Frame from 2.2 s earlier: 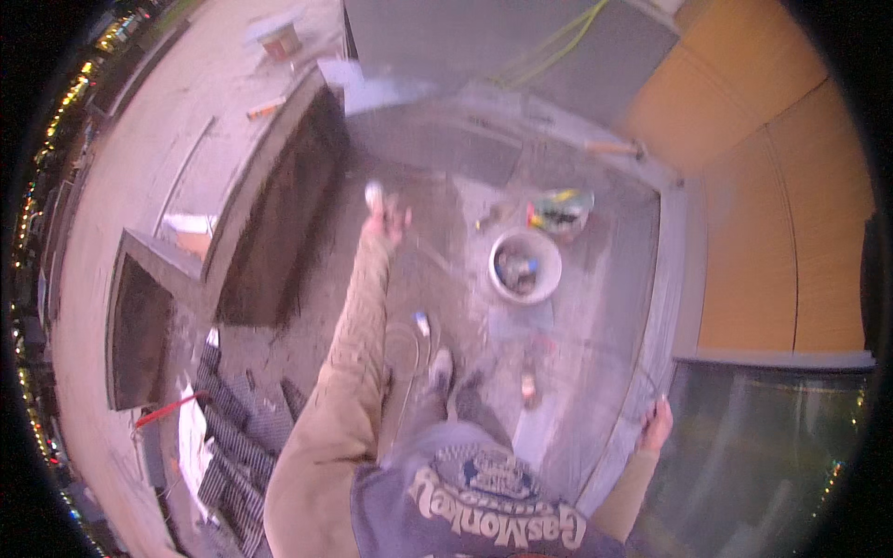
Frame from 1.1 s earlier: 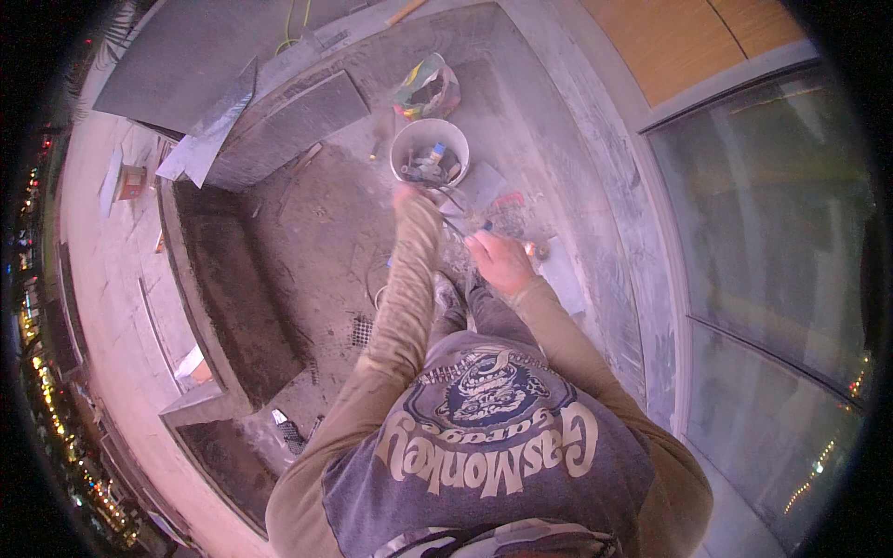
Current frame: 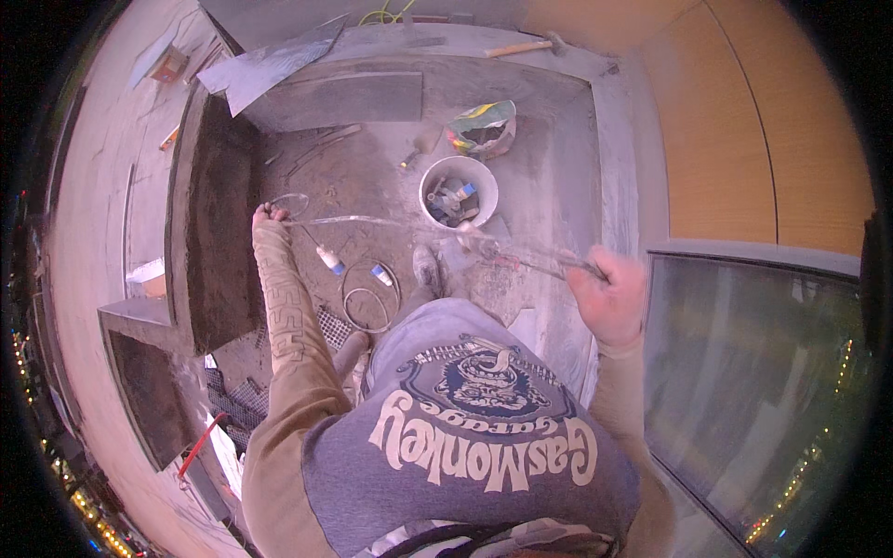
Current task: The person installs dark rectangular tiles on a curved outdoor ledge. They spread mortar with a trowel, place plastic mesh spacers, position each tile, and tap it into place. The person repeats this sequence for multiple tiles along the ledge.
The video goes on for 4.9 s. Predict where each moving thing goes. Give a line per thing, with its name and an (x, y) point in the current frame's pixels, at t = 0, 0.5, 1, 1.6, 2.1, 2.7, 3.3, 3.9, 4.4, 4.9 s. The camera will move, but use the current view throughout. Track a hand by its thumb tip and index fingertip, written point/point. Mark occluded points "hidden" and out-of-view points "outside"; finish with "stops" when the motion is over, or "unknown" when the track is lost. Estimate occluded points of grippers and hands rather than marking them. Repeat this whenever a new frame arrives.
grey extension cord with blue and white plugs: (384, 223) (330, 168) (366, 248) (457, 303) (461, 305) (418, 422) (529, 299) (427, 465) (445, 460) (451, 418)
left hand: (262, 205)/(269, 205) (266, 252)/(273, 258) (305, 286)/(316, 283) (423, 279)/(413, 270) (433, 383)/(441, 382) (381, 402)/(385, 397) (407, 527)/(408, 529) (398, 525)/(397, 528) (399, 453)/(392, 455) (384, 536)/(374, 532)
right hand: (569, 267)/(573, 266) (496, 136)/(509, 148) (470, 176)/(480, 175) (428, 290)/(426, 288) (436, 58)/(449, 57) (420, 407)/(405, 404) (435, 186)/(442, 174) (445, 177)/(438, 168) (437, 420)/(423, 420) (480, 137)/(477, 133)

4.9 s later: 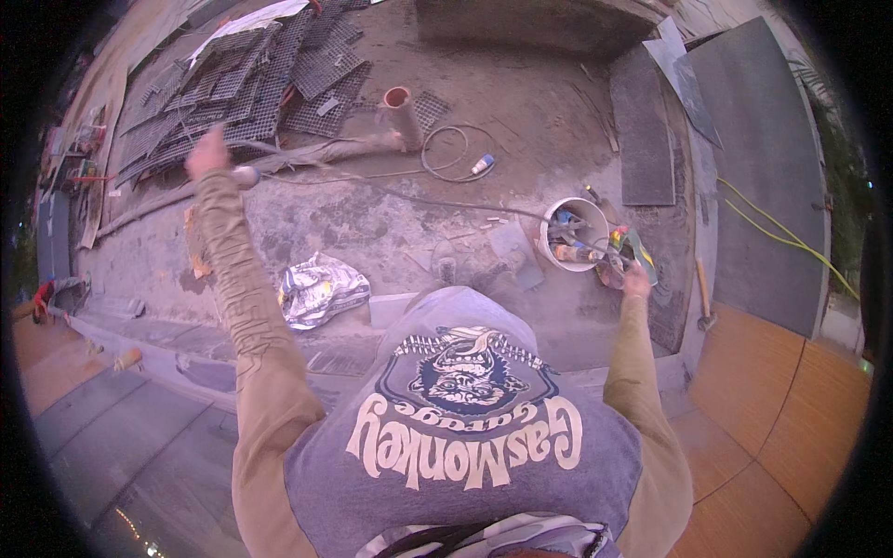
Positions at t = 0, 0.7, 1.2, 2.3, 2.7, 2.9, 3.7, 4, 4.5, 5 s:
grey extension cord with blue and white plugs: (433, 202) (610, 261) (605, 245) stops
left hand: (255, 120)/(260, 111) (610, 242)/(609, 234) (369, 194)/(356, 197) (556, 145)/(557, 147) (505, 175)/(508, 181) (498, 171)/(501, 177) (434, 199)/(434, 202) (448, 213)/(446, 215) (534, 247)/(529, 243) (618, 231)/(612, 231)
right hand: (655, 277)/(656, 276) (658, 275)/(654, 284) (649, 254)/(656, 255) (561, 157)/(541, 146) (521, 172)/(508, 184) (511, 181)/(506, 188) (606, 286)/(596, 288) (621, 282)/(613, 288) (638, 335)/(635, 334) (569, 386)/(564, 384)

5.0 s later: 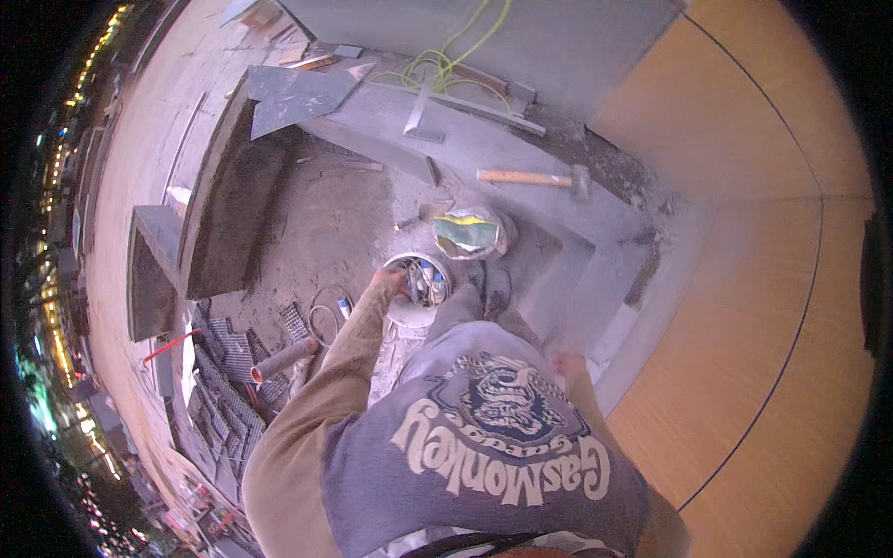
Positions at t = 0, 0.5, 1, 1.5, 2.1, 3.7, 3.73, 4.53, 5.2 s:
metal try square: (417, 120) (409, 124) (413, 113) (565, 184) (605, 216) (593, 221) (593, 221) (609, 186) (610, 176)
left hand: (398, 275)/(400, 277) (416, 151)/(396, 152) (420, 129)/(416, 136) (563, 219)/(548, 217) (424, 303)/(421, 306) (431, 370)/(430, 375) (432, 369)/(431, 374) (429, 370)/(430, 376) (407, 349)/(407, 354)
right hand: (552, 353)/(550, 356) (572, 369)/(569, 370) (558, 342)/(558, 341) (555, 240)/(567, 221) (595, 227)/(604, 229) (591, 216)/(592, 225) (592, 217)/(592, 226) (624, 210)/(619, 201) (617, 199)/(611, 197)

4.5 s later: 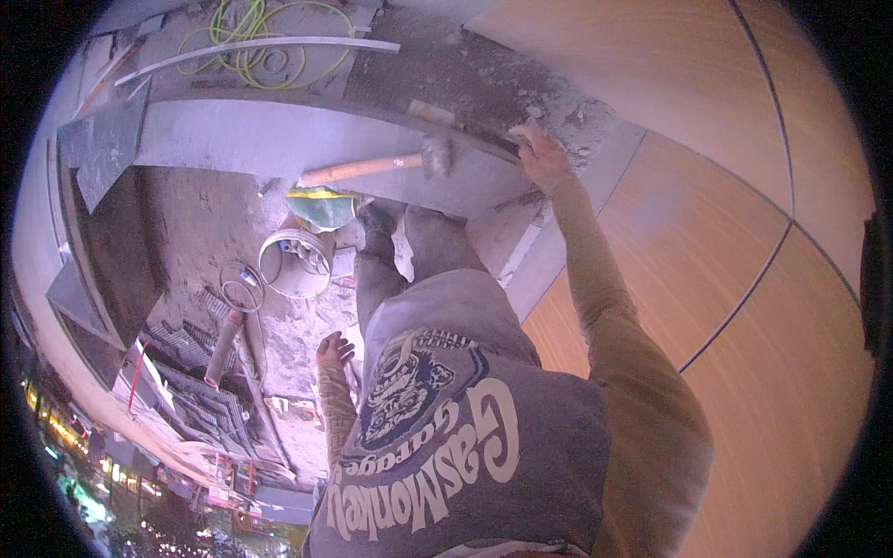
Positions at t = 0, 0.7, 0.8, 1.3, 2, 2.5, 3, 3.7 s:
metal try square: (495, 142) (489, 140) (512, 131) (439, 118) (498, 142) (505, 130) (544, 155) (501, 159)
left hand: (335, 334)/(338, 333) (309, 326)/(312, 325) (307, 322)/(308, 320) (297, 320)/(297, 318) (315, 308)/(317, 306) (302, 294)/(303, 290) (329, 268)/(331, 267) (325, 259)/(328, 261)
right hand: (522, 148)/(517, 134) (512, 137)/(505, 130) (528, 128)/(524, 122) (460, 113)/(460, 106) (495, 112)/(503, 107) (472, 147)/(478, 140) (510, 169)/(521, 163) (472, 189)/(496, 165)

